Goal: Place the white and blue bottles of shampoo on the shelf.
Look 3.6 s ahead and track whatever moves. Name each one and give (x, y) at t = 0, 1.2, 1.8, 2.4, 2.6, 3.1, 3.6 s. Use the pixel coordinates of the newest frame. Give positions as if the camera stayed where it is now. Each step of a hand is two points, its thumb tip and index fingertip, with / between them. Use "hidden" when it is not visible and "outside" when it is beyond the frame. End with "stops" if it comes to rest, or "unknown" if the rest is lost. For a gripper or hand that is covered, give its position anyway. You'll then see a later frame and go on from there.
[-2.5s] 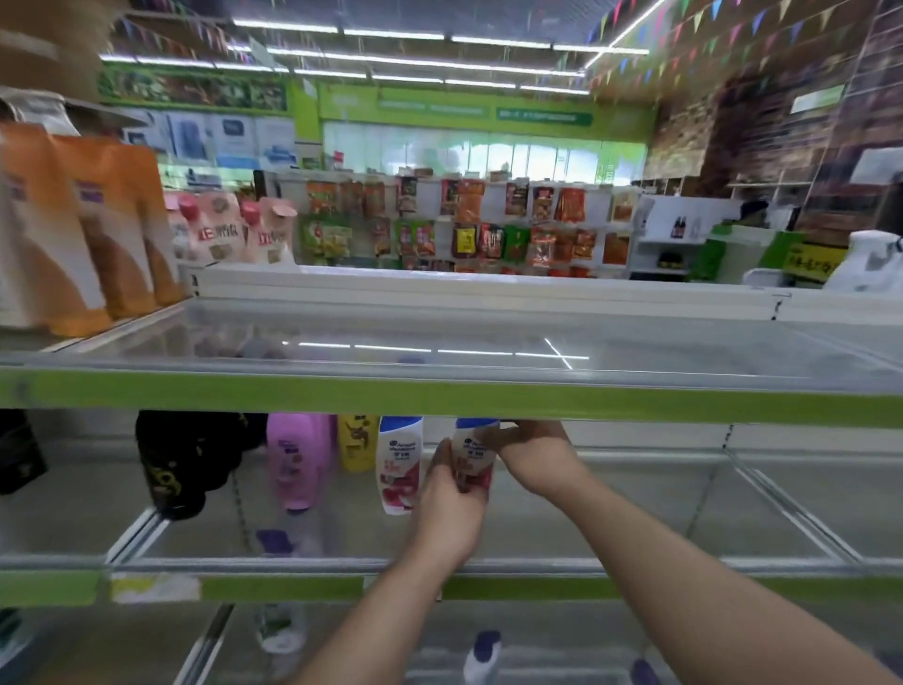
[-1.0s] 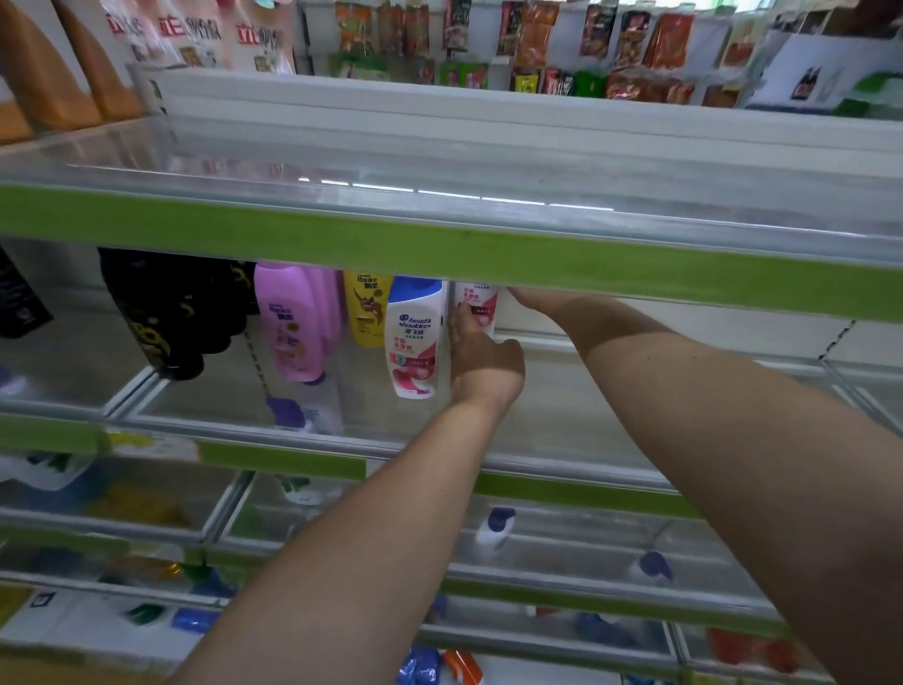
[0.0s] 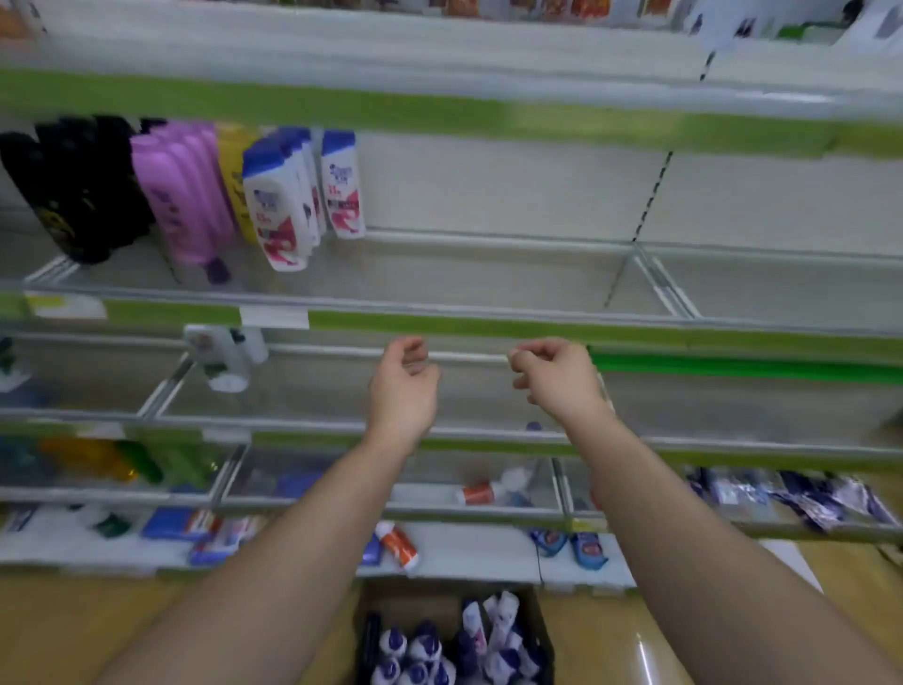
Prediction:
white and blue shampoo bottle: (474, 626) (474, 626) (470, 609) (472, 609) (470, 614) (492, 586) (523, 522)
left hand: (429, 371)/(423, 346) (468, 608)/(469, 613) (460, 610)/(463, 617) (463, 613)/(465, 619) (461, 616)/(465, 620) (476, 593)/(486, 581) (523, 555)/(505, 513)
right hand: (509, 353)/(510, 358) (497, 615)/(500, 620) (473, 617)/(478, 615) (472, 620)/(475, 619) (468, 624)/(476, 623) (490, 594)/(497, 586) (516, 535)/(517, 513)

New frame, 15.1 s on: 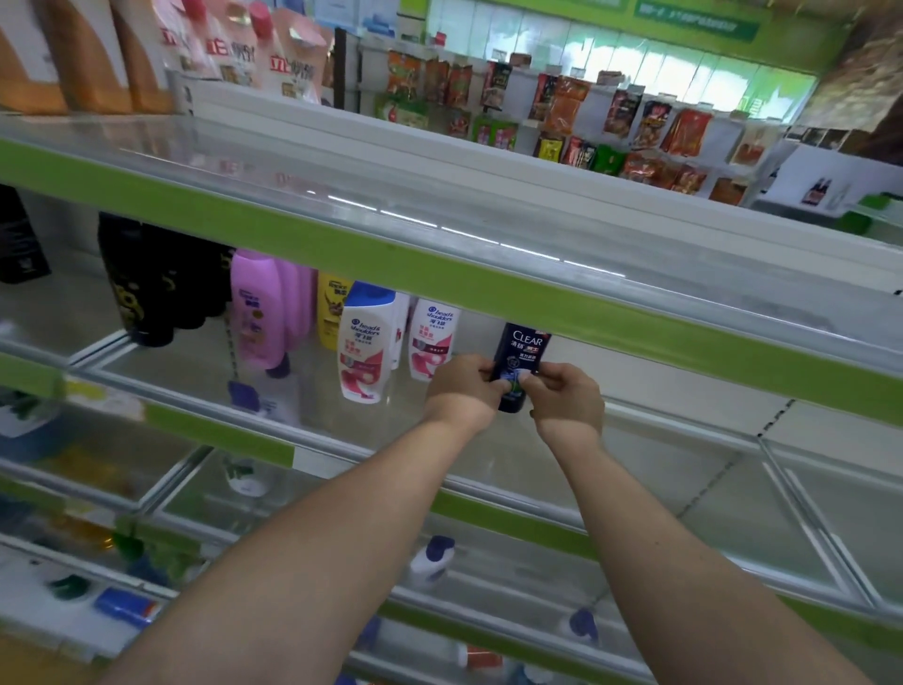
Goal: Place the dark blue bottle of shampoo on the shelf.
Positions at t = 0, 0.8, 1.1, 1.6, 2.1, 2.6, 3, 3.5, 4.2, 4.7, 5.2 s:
left hand: (506, 379)/(496, 368) (492, 408)/(491, 400) (468, 431)/(468, 418) outside outside outside outside outside outside outside outside
right hand: (518, 371)/(530, 369) (531, 423)/(546, 417) (568, 479)/(577, 472) outside outside outside outside outside outside outside outside

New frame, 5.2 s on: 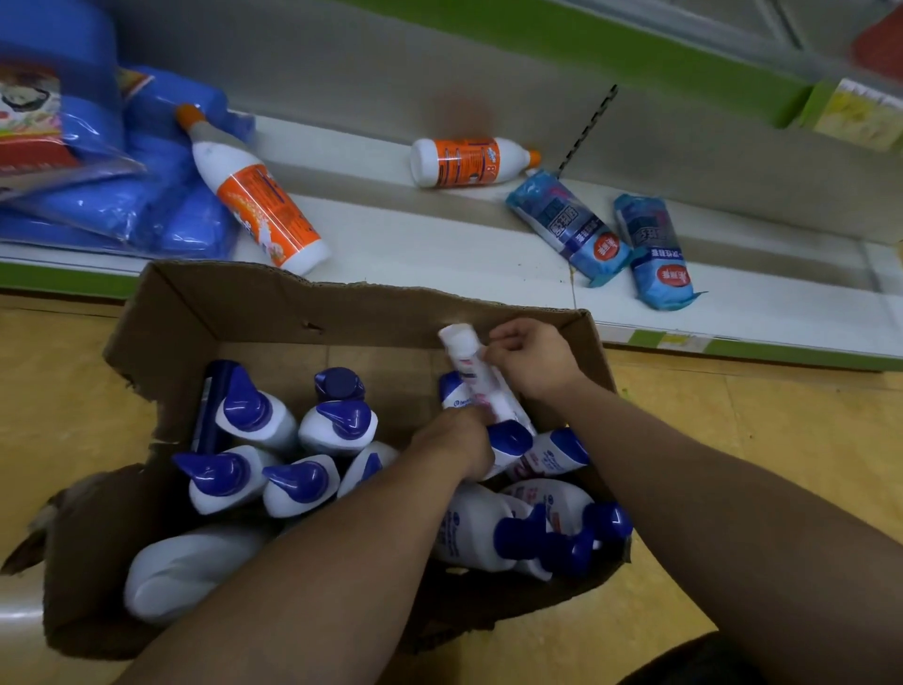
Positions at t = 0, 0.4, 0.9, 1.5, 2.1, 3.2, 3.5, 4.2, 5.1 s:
white Clear shampoo bottle: (470, 359) (378, 383) (378, 383) (378, 383) hidden hidden hidden hidden hidden
white and blue shampoo bottle: (502, 443) (477, 399) (460, 395) (452, 399) hidden hidden hidden hidden hidden
white and blue shampoo bottle: (550, 453) (550, 453) (525, 441) (496, 428) (784, 292) hidden hidden hidden hidden
left hand: (487, 455)/(489, 420) (456, 420)/(455, 392) (435, 416)/(425, 382) (449, 409)/(432, 372) (523, 283)/(476, 215) unknown
right hand: (482, 351)/(492, 338) (508, 395)/(515, 397) (461, 443)/(487, 418) (479, 421)/(494, 412) (638, 388)/(627, 351) unknown

